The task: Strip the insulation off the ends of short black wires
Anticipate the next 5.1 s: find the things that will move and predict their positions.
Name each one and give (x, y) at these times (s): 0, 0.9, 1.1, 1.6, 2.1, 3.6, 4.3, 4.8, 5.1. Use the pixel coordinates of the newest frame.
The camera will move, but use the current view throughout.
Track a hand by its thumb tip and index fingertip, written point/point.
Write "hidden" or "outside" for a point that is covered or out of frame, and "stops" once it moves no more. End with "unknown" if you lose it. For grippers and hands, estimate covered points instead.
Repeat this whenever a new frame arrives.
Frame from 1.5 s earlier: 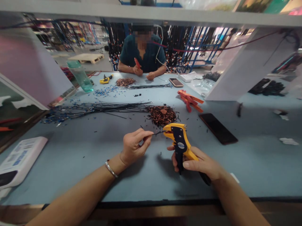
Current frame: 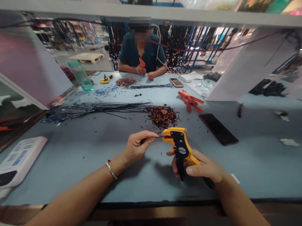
yellow and black wire stripper: (182, 151) (185, 156) (184, 156) (183, 156) (182, 154) (184, 139) (191, 144) (185, 142) (183, 142)
short black wire: (157, 137) (159, 142) (159, 142) (159, 143) (157, 140) (159, 136) (154, 133) (158, 136) (157, 136)
left hand: (153, 137)/(158, 138) (158, 144)/(160, 143) (158, 143)/(160, 144) (159, 144)/(159, 146) (158, 141)/(159, 144) (157, 139)/(160, 140) (152, 135)/(154, 136) (155, 138)/(155, 143) (155, 138)/(155, 143)
right hand: (187, 172)/(169, 155) (193, 179)/(171, 160) (193, 178)/(171, 160) (191, 177)/(171, 160) (184, 171)/(174, 165) (189, 157)/(184, 159) (188, 157)/(182, 147) (187, 158)/(173, 149) (184, 157)/(171, 149)

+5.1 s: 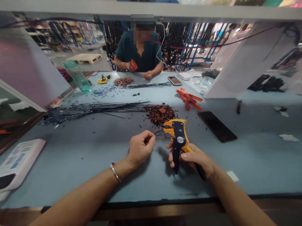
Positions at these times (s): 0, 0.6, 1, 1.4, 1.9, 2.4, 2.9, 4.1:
yellow and black wire stripper: (181, 141) (175, 139) (162, 138) (165, 144) (165, 146) (166, 143) (187, 127) (173, 143)
short black wire: (156, 136) (157, 137) (147, 138) (148, 139) (148, 141) (149, 142) (149, 130) (153, 133)
left hand: (154, 138)/(154, 142) (157, 138)/(157, 142) (156, 136)/(156, 140) (162, 143)/(161, 144) (164, 143)/(162, 148) (161, 142)/(160, 147) (145, 132)/(150, 130) (151, 135)/(154, 136)
right hand: (182, 155)/(170, 147) (174, 154)/(166, 146) (162, 150)/(159, 142) (171, 148)/(164, 132) (170, 148)/(166, 138) (173, 149)/(168, 144) (181, 138)/(177, 132) (177, 157)/(165, 151)

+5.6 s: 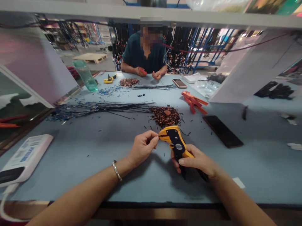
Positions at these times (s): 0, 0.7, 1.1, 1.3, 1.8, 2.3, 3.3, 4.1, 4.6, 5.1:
yellow and black wire stripper: (179, 148) (177, 146) (182, 140) (213, 128) (188, 140) (190, 138) (173, 154) stops
short black wire: (158, 136) (158, 136) (159, 135) (156, 135) (160, 135) (160, 136) (167, 149) (170, 149) (164, 140) (160, 136)
left hand: (159, 137)/(158, 143) (157, 136)/(157, 142) (159, 136)/(158, 142) (155, 137)/(156, 142) (158, 137)/(160, 140) (159, 138)/(161, 140) (165, 150)/(167, 147) (168, 152)/(169, 152) (161, 142)/(162, 142) (157, 138)/(159, 138)
right hand: (179, 163)/(173, 158) (171, 159)/(177, 163) (180, 156)/(181, 158) (206, 139)/(202, 137) (189, 155)/(179, 148) (188, 152)/(179, 144) (180, 151)/(176, 144) (179, 146)/(175, 149) (194, 134)/(190, 134) (191, 138)/(185, 137)

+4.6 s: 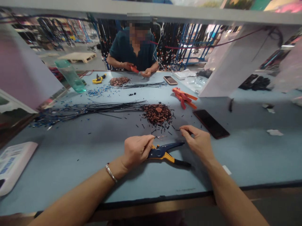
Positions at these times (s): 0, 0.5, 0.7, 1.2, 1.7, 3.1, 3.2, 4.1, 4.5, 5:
yellow and black wire stripper: (163, 153) (163, 153) (162, 152) (161, 152) (170, 133) (162, 144) (162, 144) (179, 130) (169, 140) (170, 141)
short black wire: (155, 137) (151, 134) (148, 131) (144, 128) (145, 129) (145, 145) (145, 145) (148, 128) (149, 130) (150, 133)
left hand: (152, 140)/(154, 139) (148, 136)/(151, 136) (146, 134)/(147, 135) (144, 129)/(145, 132) (145, 131)/(145, 135) (160, 141)/(158, 146) (159, 141)/(156, 147) (146, 131)/(149, 132) (147, 133)/(150, 134) (147, 134)/(151, 135)
right hand: (184, 129)/(180, 130) (181, 133)/(176, 133) (169, 155)/(166, 144) (172, 160)/(165, 146) (184, 147)/(166, 141) (165, 151)/(162, 142) (165, 151)/(162, 142) (182, 141)/(172, 136) (175, 152)/(164, 145) (176, 153)/(165, 146)

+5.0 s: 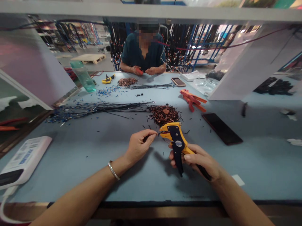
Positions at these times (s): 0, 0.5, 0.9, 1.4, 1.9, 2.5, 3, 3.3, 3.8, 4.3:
yellow and black wire stripper: (178, 144) (177, 147) (178, 148) (177, 146) (196, 133) (185, 138) (181, 140) (173, 147) (169, 149) (169, 151)
short black wire: (157, 134) (157, 135) (157, 136) (157, 136) (153, 134) (159, 133) (161, 138) hidden hidden hidden
left hand: (154, 135)/(158, 136) (155, 137)/(157, 140) (156, 137)/(157, 142) (156, 138)/(157, 142) (152, 135)/(154, 140) (157, 135)/(159, 138) (162, 139)/(160, 142) (167, 142)/(164, 142) (168, 148)/(164, 151) (167, 149)/(165, 152)
right hand: (185, 156)/(172, 149) (182, 159)/(170, 151) (181, 159)/(172, 154) (175, 158)/(175, 159) (192, 145)/(188, 143) (188, 152)/(177, 143) (181, 154)/(173, 146) (179, 155)/(174, 139) (177, 157)/(169, 140) (176, 156)/(169, 146)

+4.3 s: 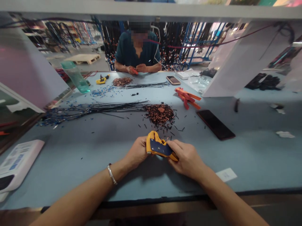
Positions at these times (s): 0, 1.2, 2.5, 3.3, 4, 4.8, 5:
yellow and black wire stripper: (165, 149) (177, 139) (175, 145) (174, 147) stops
left hand: (162, 147)/(160, 150) (153, 131)/(151, 132) (152, 132)/(152, 135) (153, 133)/(152, 137) (155, 134)/(153, 141) (155, 136)/(155, 138) (154, 136)/(154, 139)
right hand: (171, 154)/(164, 144) (179, 152)/(169, 146) (179, 159)/(166, 152) (175, 160)/(165, 155) (172, 159)/(169, 159) stops

